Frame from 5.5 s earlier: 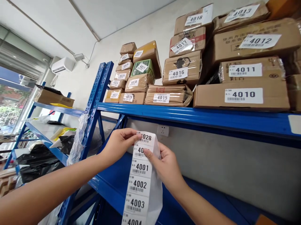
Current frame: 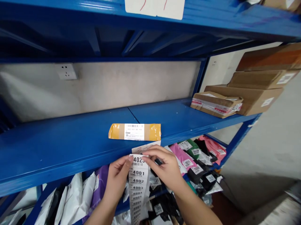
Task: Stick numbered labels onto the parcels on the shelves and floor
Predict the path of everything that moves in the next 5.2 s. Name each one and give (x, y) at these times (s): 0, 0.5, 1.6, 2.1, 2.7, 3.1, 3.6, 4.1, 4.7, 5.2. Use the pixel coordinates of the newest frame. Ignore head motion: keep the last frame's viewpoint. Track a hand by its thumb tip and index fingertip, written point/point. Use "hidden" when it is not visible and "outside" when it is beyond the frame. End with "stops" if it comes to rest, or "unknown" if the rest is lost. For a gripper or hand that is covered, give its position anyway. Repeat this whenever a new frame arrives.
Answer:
strip of numbered labels: (139, 186) (143, 186) (141, 188) (127, 206) hidden hidden hidden hidden hidden hidden
slim box with yellow tape: (135, 132) (135, 132) (130, 141) (125, 160) outside hidden hidden hidden hidden hidden
label 4029: (140, 161) (144, 162) (150, 154) (141, 179) hidden hidden hidden hidden hidden hidden
left hand: (132, 159)/(137, 156) (140, 161)/(136, 173) (127, 155)/(138, 129) (135, 182)/(133, 145) outside unknown
right hand: (144, 157)/(142, 155) (152, 161)/(149, 161) (153, 146)/(154, 144) (128, 181)/(134, 118) unknown

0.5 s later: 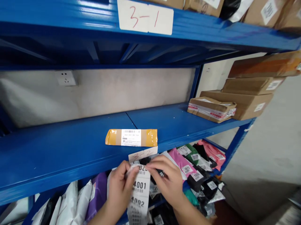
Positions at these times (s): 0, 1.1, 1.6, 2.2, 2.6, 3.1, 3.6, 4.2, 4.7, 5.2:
strip of numbered labels: (139, 194) (135, 196) (120, 216) hidden hidden hidden hidden hidden hidden outside
slim box with yellow tape: (131, 137) (126, 147) (119, 167) outside hidden hidden hidden hidden hidden hidden
label 4029: (140, 169) (143, 160) (133, 186) hidden hidden hidden hidden hidden hidden hidden
left hand: (136, 168)/(133, 180) (123, 161)/(133, 135) (129, 190)/(127, 151) outside unknown
right hand: (149, 167)/(146, 168) (148, 152)/(148, 150) (120, 189)/(128, 125) unknown

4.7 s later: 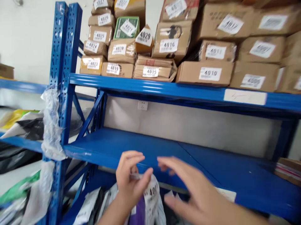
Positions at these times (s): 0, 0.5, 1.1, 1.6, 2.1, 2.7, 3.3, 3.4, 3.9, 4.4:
strip of numbered labels: (151, 197) outside outside outside outside outside outside outside outside outside
left hand: (148, 168)/(144, 157) outside outside outside outside outside outside outside outside outside
right hand: (160, 191)/(156, 157) outside outside outside outside outside outside outside outside outside

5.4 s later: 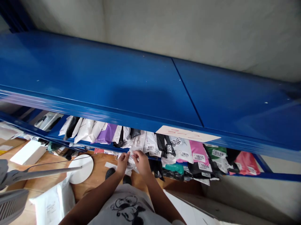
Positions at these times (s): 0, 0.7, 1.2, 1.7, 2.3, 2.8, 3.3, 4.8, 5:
strip of numbered labels: (131, 161) (132, 164) (127, 172) (129, 160) (131, 158) (132, 158) hidden (128, 162) (122, 166)
left hand: (130, 153)/(128, 158) (136, 152)/(135, 158) (132, 162)/(130, 166) (131, 150)/(131, 153) (133, 141)/(129, 147) unknown
right hand: (134, 154)/(133, 154) (140, 149)/(138, 150) (140, 150)/(138, 147) (139, 144)/(136, 142) (135, 144)/(135, 143) (138, 141)/(137, 142) (139, 142)/(138, 143) (134, 142)/(133, 142) (135, 142)/(133, 144)

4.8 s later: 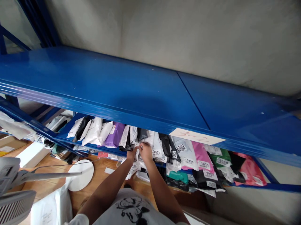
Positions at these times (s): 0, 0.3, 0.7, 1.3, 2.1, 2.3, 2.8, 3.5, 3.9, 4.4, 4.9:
strip of numbered labels: (134, 166) (128, 171) (122, 172) (121, 171) (119, 169) (118, 169) (127, 161) (127, 161) (128, 160) (129, 161) (130, 162)
dark grey mailer bag: (142, 134) (142, 134) (142, 134) (140, 137) (139, 139) (135, 139) (138, 139) (136, 141) stops
left hand: (138, 147)/(137, 149) (137, 157)/(134, 161) (137, 147)/(138, 146) (129, 146)/(130, 146) (127, 146)/(130, 141) (127, 146)/(130, 142) (127, 146)/(129, 141) (126, 146)/(129, 141) (127, 146)/(129, 141) (127, 147)/(130, 141) (135, 155)/(131, 146)
right hand: (140, 147)/(139, 147) (141, 147)/(139, 149) (143, 139)/(140, 136) (142, 142)/(139, 143) (148, 139)/(146, 134) (138, 143)/(137, 138) (139, 144)/(140, 146) (132, 156)/(131, 152) (135, 158)/(135, 147) (135, 156)/(135, 149) (137, 155)/(135, 147)

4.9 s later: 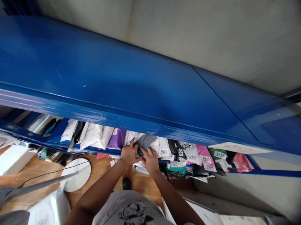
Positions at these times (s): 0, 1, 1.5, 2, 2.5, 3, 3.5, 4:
strip of numbered labels: (137, 164) (135, 163) (115, 164) (114, 164) (140, 163) (143, 161) (147, 166) (141, 157)
label 4005: hidden hidden hidden hidden (143, 154) (145, 154) (146, 142) (143, 134)
left hand: (142, 156)/(137, 147) (136, 152)/(135, 151) (138, 155)/(135, 151) (138, 157)/(136, 153) (139, 145)/(138, 152) (145, 152)/(141, 158) (146, 158)/(145, 161) (139, 149)/(140, 152)
right hand: (143, 156)/(140, 147) (147, 148)/(151, 137) (149, 148)/(146, 141) (149, 148)/(147, 141) (143, 158)/(142, 157) (147, 155)/(147, 155) (148, 140)/(148, 143) (150, 141)/(152, 134)

